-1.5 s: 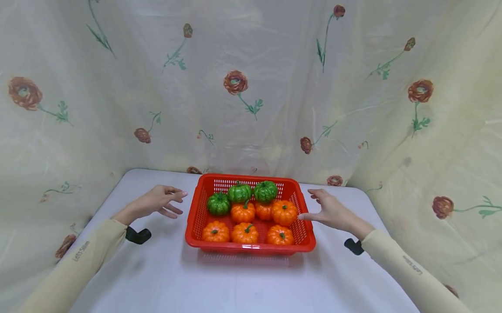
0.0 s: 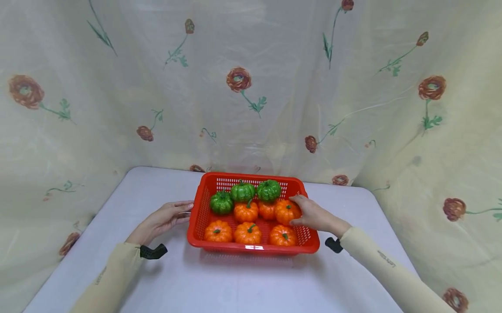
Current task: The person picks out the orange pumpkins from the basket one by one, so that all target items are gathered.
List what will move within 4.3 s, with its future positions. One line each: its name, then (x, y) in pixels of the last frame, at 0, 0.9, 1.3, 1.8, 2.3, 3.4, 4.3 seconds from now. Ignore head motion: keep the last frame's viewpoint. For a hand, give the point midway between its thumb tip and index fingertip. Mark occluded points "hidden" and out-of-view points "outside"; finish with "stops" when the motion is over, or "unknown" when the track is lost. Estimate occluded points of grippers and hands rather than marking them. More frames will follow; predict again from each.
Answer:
small orange pumpkin: (287, 212) (285, 211) (284, 211) (288, 213) (296, 211) (333, 196) (329, 202)
right hand: (292, 206) (288, 207) (288, 206) (292, 208) (301, 205) (335, 192) (332, 197)

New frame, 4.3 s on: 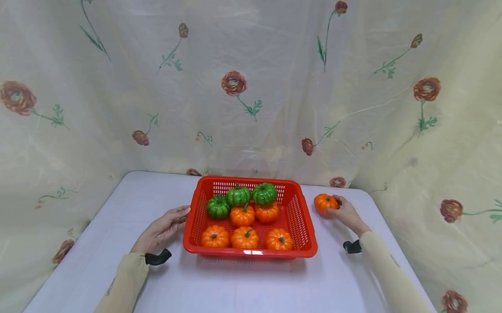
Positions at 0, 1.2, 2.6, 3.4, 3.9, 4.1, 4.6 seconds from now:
right hand: (329, 199) (333, 200) (298, 208) (286, 230) (285, 233) stops

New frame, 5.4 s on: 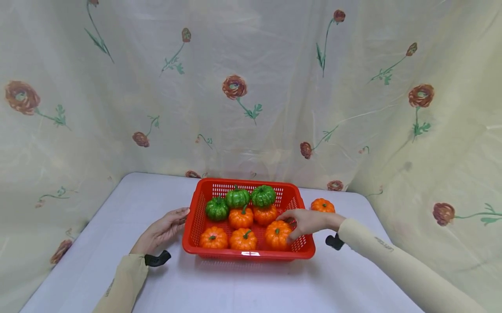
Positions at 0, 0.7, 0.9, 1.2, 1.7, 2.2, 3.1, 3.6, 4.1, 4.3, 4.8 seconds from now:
small orange pumpkin: (278, 235) (304, 211) (320, 201) (341, 199) (351, 205) (347, 216) stops
right hand: (285, 226) (312, 205) (326, 197) (344, 195) (352, 201) (350, 211) (353, 199) (326, 190) (288, 199) (273, 207) (256, 224)

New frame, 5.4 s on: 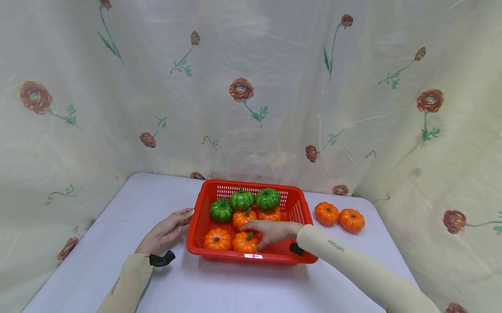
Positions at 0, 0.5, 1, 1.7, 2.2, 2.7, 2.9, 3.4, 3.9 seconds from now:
orange pumpkin with green stem: (246, 242) (248, 241) (271, 216) (335, 200) (364, 204) (379, 217) (378, 221) (377, 228) (377, 229)
right hand: (253, 235) (254, 234) (278, 209) (338, 197) (365, 201) (380, 212) (379, 217) (378, 222) (369, 206)

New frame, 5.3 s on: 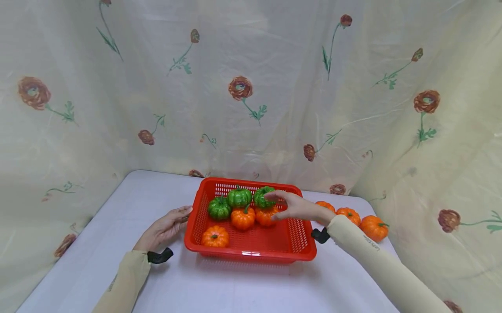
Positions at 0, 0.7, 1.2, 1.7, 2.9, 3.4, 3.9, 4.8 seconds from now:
small orange pumpkin: (215, 237) (215, 237) (214, 237) (221, 232) (322, 206) (333, 225) (332, 233) (327, 234)
right hand: (272, 204) (235, 222) (226, 230) (232, 223) (326, 202) (338, 219) (337, 227) (338, 222)

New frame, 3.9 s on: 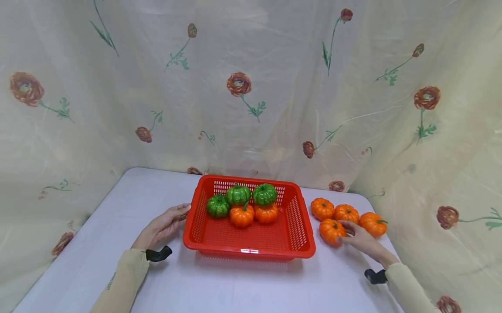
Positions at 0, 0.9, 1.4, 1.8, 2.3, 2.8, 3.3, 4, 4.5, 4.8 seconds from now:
orange pumpkin with green stem: (266, 213) (266, 213) (266, 213) (266, 213) (266, 213) (266, 213) (264, 213) (270, 215) (273, 218) (278, 218)
right hand: (336, 224) (337, 219) (330, 204) (309, 200) (287, 203) (277, 206) (272, 207) (277, 211) (280, 212) (286, 211)

